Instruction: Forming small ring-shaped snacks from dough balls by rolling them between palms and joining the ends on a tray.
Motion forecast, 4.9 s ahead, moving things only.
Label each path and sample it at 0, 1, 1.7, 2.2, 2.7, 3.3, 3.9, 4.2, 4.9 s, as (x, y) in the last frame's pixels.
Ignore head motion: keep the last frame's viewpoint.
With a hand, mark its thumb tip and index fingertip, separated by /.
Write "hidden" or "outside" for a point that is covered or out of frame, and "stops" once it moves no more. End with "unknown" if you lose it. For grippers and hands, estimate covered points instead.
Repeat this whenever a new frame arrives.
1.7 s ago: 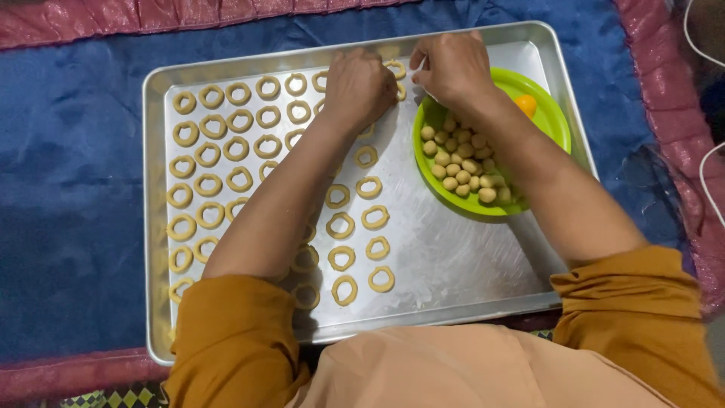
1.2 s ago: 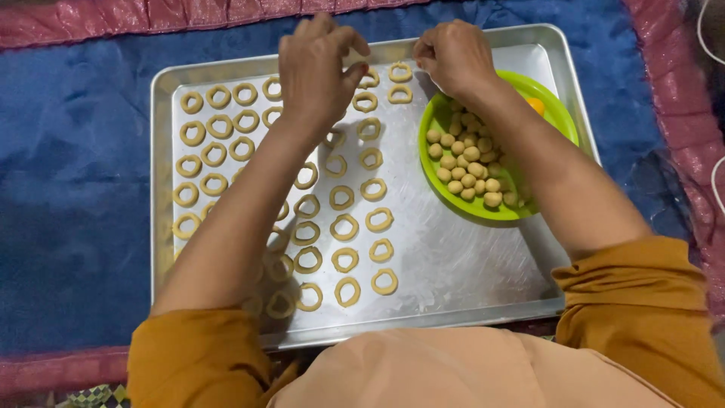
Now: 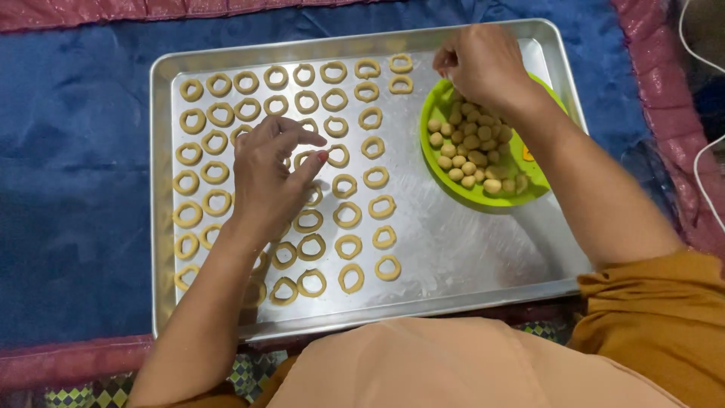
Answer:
large metal baking tray: (372, 181) (372, 181) (372, 181) (372, 181) (374, 172) (366, 177) (356, 172) (362, 169) (360, 175)
small piece of dough: (401, 85) (405, 95) (421, 94) stops
small piece of dough: hidden hidden hidden (369, 173) (323, 169) hidden hidden hidden hidden
left hand: (323, 158)/(323, 149) (324, 167)/(322, 155) (317, 149)/(317, 127) (333, 104)/(395, 94) (319, 115)/(344, 104) (402, 156)/(405, 140) (410, 156)/(414, 140) (419, 163)/(424, 142) (422, 169)/(407, 131)
right hand: (450, 70)/(443, 66) (414, 98)/(410, 92) (434, 125)/(440, 119) (364, 157)/(359, 122) (548, 92)/(561, 74) (579, 97)/(573, 71) (558, 99)/(561, 80) (561, 103)/(561, 86) (580, 108)/(561, 94)

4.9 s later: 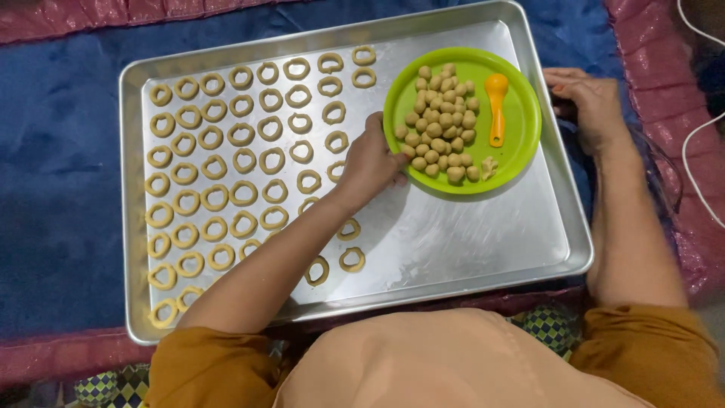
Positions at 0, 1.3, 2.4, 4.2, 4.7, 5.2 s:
large metal baking tray: (347, 165) (335, 167) (308, 169) stops
green plastic plate: (462, 121) (466, 169) (446, 206) stops
left hand: (402, 157)/(388, 120) (387, 195)/(380, 143) (337, 105)/(395, 91) (338, 137)/(371, 115) (334, 149)/(361, 112) (316, 126)/(369, 112)
right hand: (565, 92)/(546, 78) (533, 120)/(529, 92) (400, 154)/(400, 143) (313, 230)/(309, 132) (339, 127)/(349, 46) (323, 193)/(318, 98)

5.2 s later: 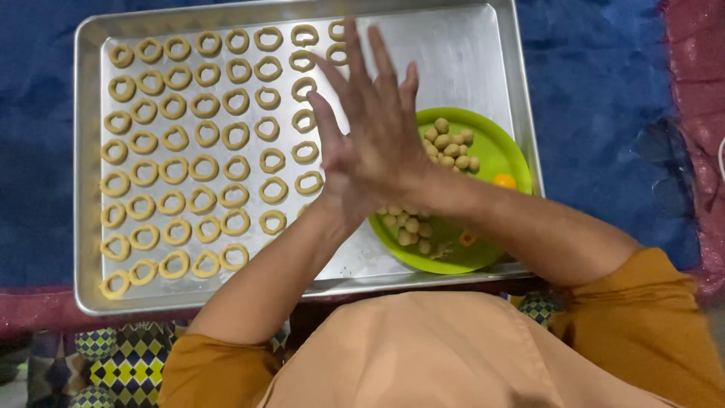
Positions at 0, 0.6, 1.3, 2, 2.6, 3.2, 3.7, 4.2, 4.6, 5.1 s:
small piece of dough: hidden hidden hidden (351, 133) (330, 103) (353, 60) (359, 73) (349, 78) stops
left hand: (314, 104)/(370, 92) (277, 123)/(367, 72) (285, 112)/(347, 71) (292, 92)/(400, 72) (241, 69)/(352, 16) (337, 70)/(328, 57) (335, 71)/(336, 60) (327, 70)/(328, 69) (327, 72)/(325, 66) (335, 75)/(323, 71)
right hand: (319, 174)/(317, 72) (331, 131)/(336, 36) (303, 202)/(294, 103) (300, 90)/outside (354, 110)/(357, 98) (366, 66)/(370, 61) (380, 66)/(362, 55) (358, 83)/(351, 74) (349, 81)/(347, 75) (351, 81)/(350, 80)

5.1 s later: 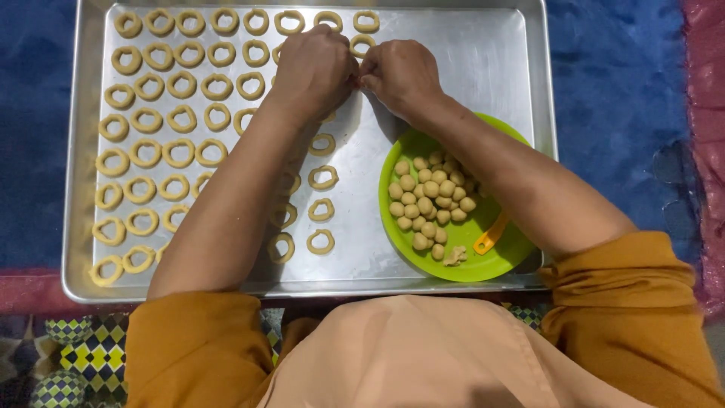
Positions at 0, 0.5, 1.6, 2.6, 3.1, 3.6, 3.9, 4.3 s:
left hand: (353, 72)/(341, 67) (355, 68)/(350, 69) (356, 26)/(377, 24) (346, 100)/(451, 95) (339, 103)/(380, 74) (319, 95)/(373, 60) (319, 93)/(365, 58) (313, 99)/(373, 64)
right hand: (368, 79)/(368, 78) (395, 69)/(389, 62) (416, 135)/(417, 120) (378, 115)/(397, 18) (339, 217)/(342, 101) (335, 187)/(340, 86) (355, 110)/(368, 15) (324, 199)/(317, 91)

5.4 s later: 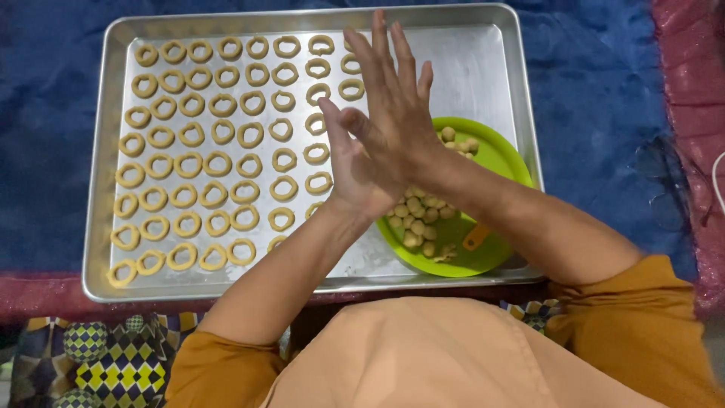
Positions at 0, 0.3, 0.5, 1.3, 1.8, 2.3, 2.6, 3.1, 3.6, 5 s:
small piece of dough: hidden hidden hidden (335, 120) (354, 105) (359, 107) (359, 118) (360, 117) (362, 116) (355, 117)
left hand: (319, 103)/(404, 77) (309, 103)/(369, 67) (309, 99)/(368, 57) (259, 72)/(360, 27) (341, 116)/(340, 108) (336, 115)/(349, 109) (336, 116)/(342, 115) (347, 118)/(343, 112) (351, 119)/(350, 113) (358, 123)/(353, 110)
right hand: (341, 117)/(349, 39) (323, 148)/(320, 60) (323, 145)/(323, 57) (367, 115)/(370, 107) (369, 109)/(368, 103) (386, 115)/(364, 111) (368, 124)/(369, 118) (365, 119)/(366, 116) (375, 109)/(369, 105) (411, 147)/(407, 133)

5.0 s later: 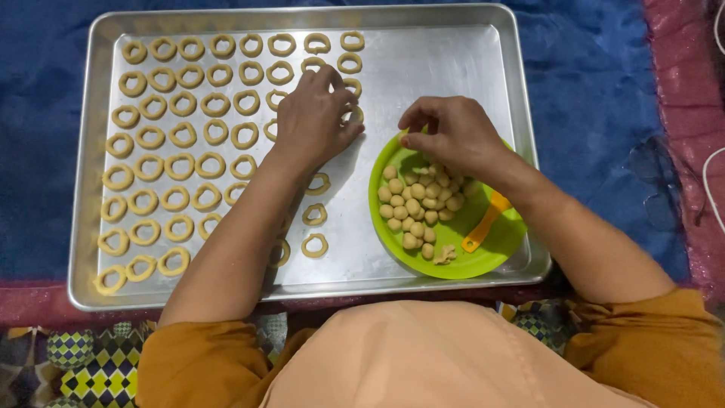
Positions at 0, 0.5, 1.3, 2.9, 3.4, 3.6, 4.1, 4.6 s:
small piece of dough: hidden (374, 116) hidden hidden hidden (370, 140) (381, 143) (391, 145)
left hand: (354, 121)/(349, 108) (317, 35)/(407, 9) (320, 93)/(390, 51) (310, 89)/(376, 72) (369, 116)/(388, 79) (325, 92)/(397, 101) (323, 92)/(413, 76) (319, 84)/(425, 64)
right hand: (409, 146)/(404, 131) (365, 76)/(344, 11) (342, 187)/(334, 83) (325, 190)/(322, 85) (318, 212)/(306, 108) (349, 127)/(350, 28) (339, 157)/(343, 51) (420, 72)/(404, 7)

